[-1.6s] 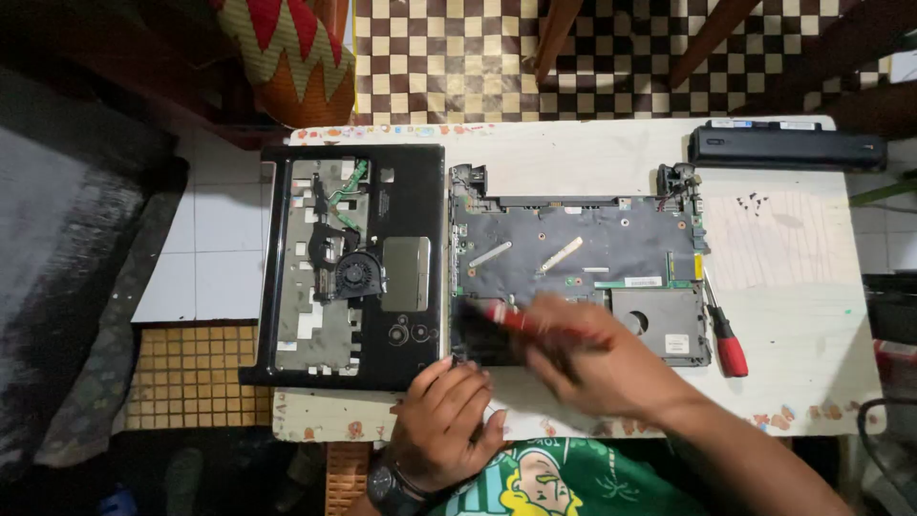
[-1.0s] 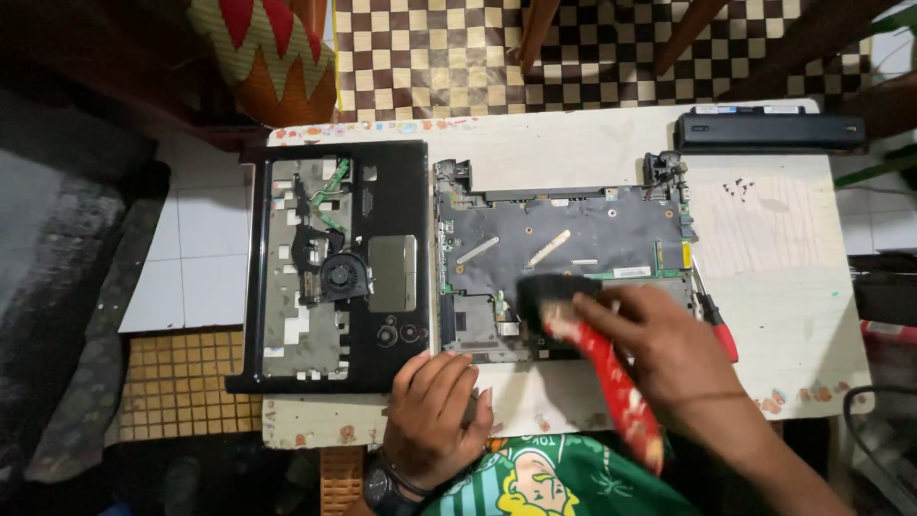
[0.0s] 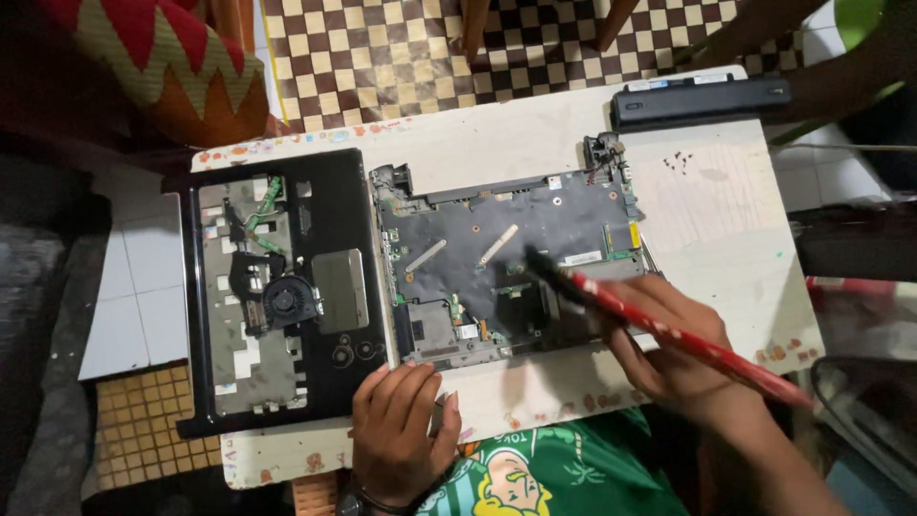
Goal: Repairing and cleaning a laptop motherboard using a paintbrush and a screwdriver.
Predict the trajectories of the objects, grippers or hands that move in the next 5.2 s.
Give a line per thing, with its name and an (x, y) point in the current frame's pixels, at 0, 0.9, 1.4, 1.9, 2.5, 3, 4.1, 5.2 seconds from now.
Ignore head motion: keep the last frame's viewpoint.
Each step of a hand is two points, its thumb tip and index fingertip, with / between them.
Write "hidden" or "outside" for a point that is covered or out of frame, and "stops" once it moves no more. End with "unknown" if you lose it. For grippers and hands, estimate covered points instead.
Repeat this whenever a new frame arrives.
red-handled paintbrush: (630, 315) (600, 310) (636, 346) (606, 325) (605, 324) (630, 329) (635, 223) (672, 180)
right hand: (616, 319)/(597, 288) (568, 328)/(577, 268) (585, 351)/(583, 300) (568, 325)/(565, 276) (585, 320)/(561, 272) (614, 322)/(575, 303) (635, 240)/(615, 179) (633, 187)/(642, 173)

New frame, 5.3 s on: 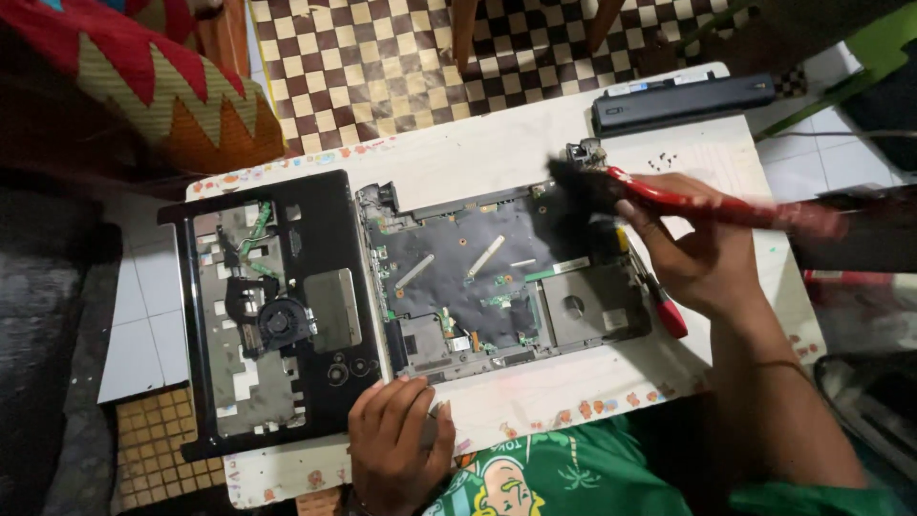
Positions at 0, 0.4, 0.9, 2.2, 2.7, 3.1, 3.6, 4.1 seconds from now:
red-handled paintbrush: (662, 198) (635, 297) (717, 280) (765, 299) (716, 274) (705, 282) stops
right hand: (625, 209)/(624, 191) (633, 306)/(596, 270) (673, 269)/(675, 260) (717, 292)/(699, 314) (725, 286)/(703, 235) (700, 296)/(680, 259) (695, 301)/(682, 266) (718, 318)/(684, 268)

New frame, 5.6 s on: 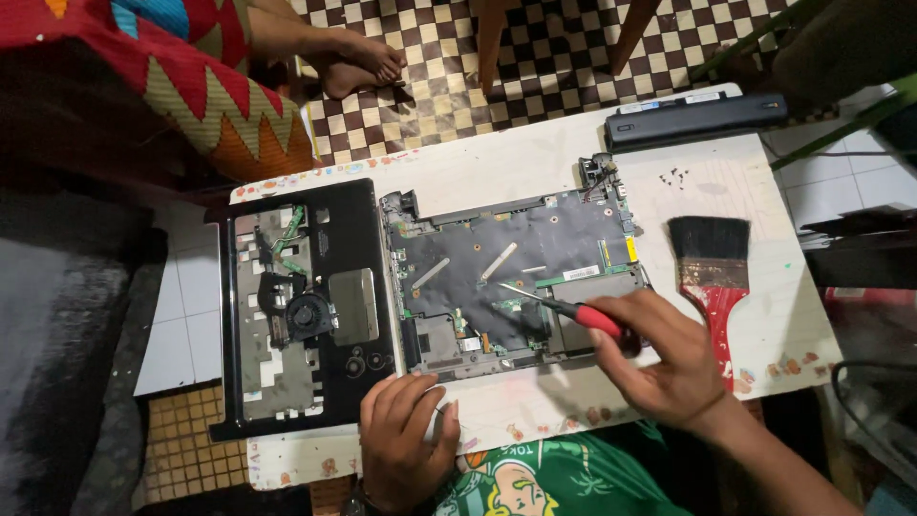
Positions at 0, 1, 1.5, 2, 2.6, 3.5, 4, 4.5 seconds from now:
red-handled screwdriver: (570, 310) (395, 212) (386, 215) (369, 223) (364, 222) (367, 230) hidden hidden
left hand: (453, 405)/(444, 393) (393, 255)/(401, 238) (403, 255)/(405, 245) (394, 256)/(404, 252) (400, 255)/(404, 251) (400, 256)/(397, 260) stops
right hand: (592, 334)/(589, 307) (391, 215)/(415, 215) (384, 220)/(405, 219) (372, 249)/(401, 229) (366, 227)/(387, 222) (357, 238)/(406, 232) (369, 226)/(375, 236) (376, 245)/(372, 240)

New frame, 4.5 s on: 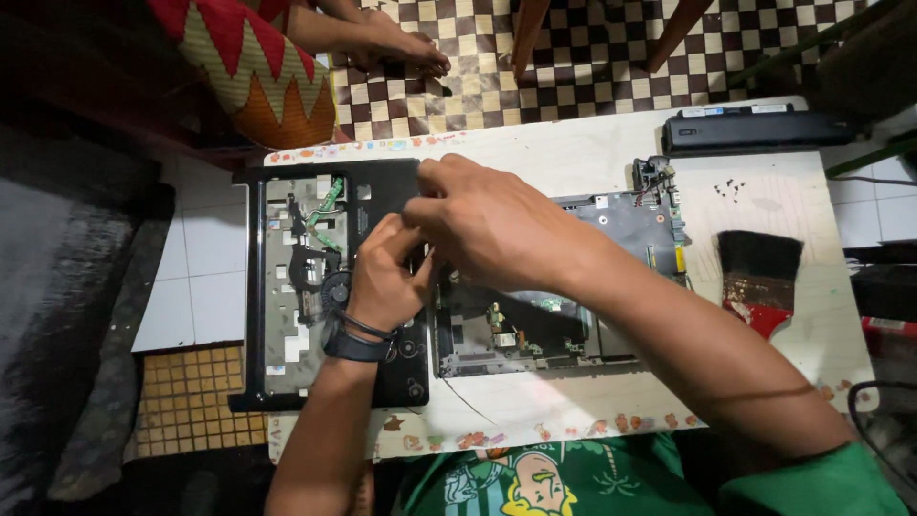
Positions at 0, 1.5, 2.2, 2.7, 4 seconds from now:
red-handled screwdriver: hidden (431, 221) (431, 224) hidden (548, 204)
left hand: (439, 241)/(435, 250) (440, 237)/(437, 232) (450, 239)/(437, 224) (445, 237)/(434, 228) (423, 240)/(429, 227)
right hand: (430, 234)/(425, 229) (437, 240)/(408, 205) (442, 242)/(415, 208) (434, 252)/(402, 208) (538, 210)/(543, 194)

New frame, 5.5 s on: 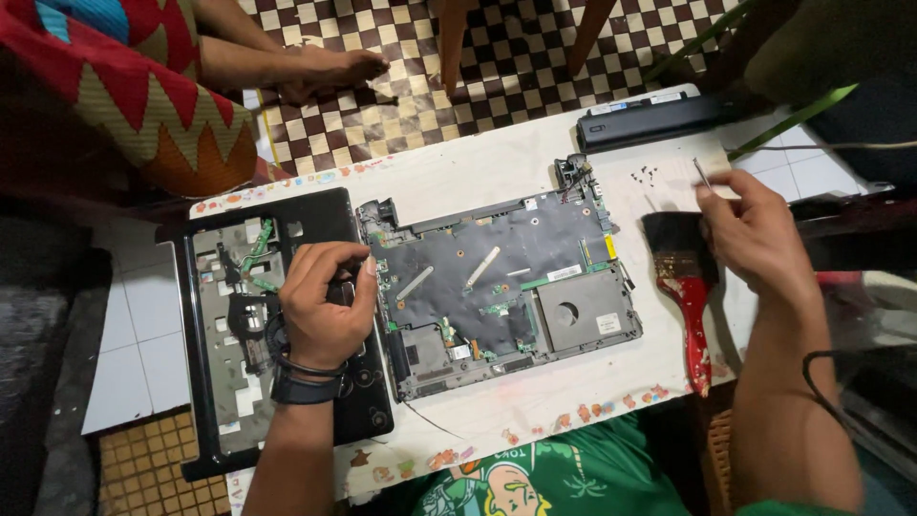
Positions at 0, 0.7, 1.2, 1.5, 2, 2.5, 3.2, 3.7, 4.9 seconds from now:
red-handled screwdriver: (709, 189) (703, 192) (696, 188) (697, 186) (696, 182) (691, 179) (691, 182) (686, 179) (630, 319)
right hand: (699, 189)/(696, 196) (680, 185)/(686, 194) (671, 180)/(687, 200) (666, 177)/(683, 203) (673, 181)/(671, 183) (670, 175)/(678, 194) (677, 182)/(675, 186) (667, 181)/(673, 190) (616, 283)/(609, 279)

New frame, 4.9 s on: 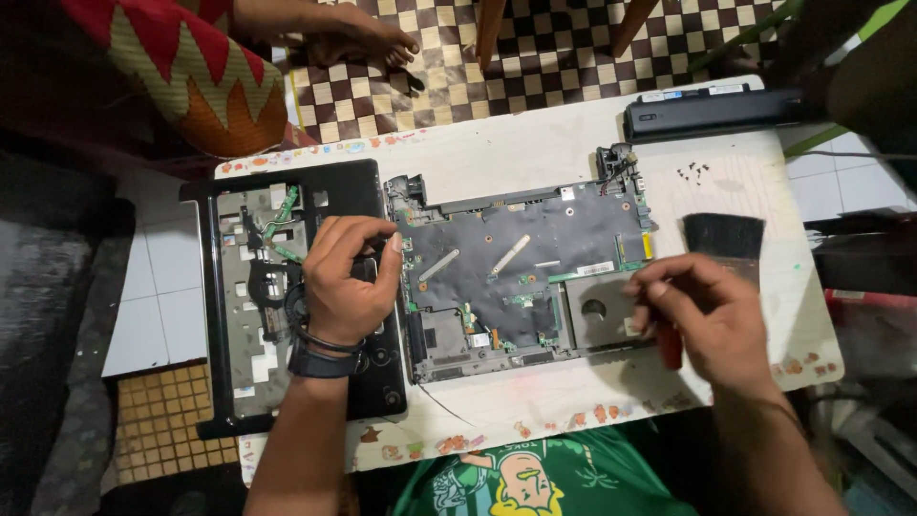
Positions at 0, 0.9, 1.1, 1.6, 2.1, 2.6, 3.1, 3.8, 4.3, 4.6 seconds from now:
red-handled screwdriver: (663, 324) (601, 254) (599, 253) (575, 264) (558, 284) (478, 328) (471, 319) (463, 317) (454, 301) (462, 273)
left hand: (396, 236)/(394, 235) (417, 244)/(426, 225) (417, 241)/(426, 227) (406, 232)/(407, 209) (388, 230)/(384, 227) (403, 241)/(389, 240) (406, 243)/(390, 239) (404, 242)/(388, 240) (401, 240)/(387, 240) (394, 238)/(387, 242)
right hand: (653, 285)/(645, 280) (561, 257)/(551, 257) (560, 257)/(548, 253) (538, 265)/(524, 256) (532, 276)/(515, 267) (464, 339)/(463, 319) (460, 329)/(457, 313) (454, 325)/(451, 308) (444, 308)/(442, 291) (452, 279)/(452, 264)

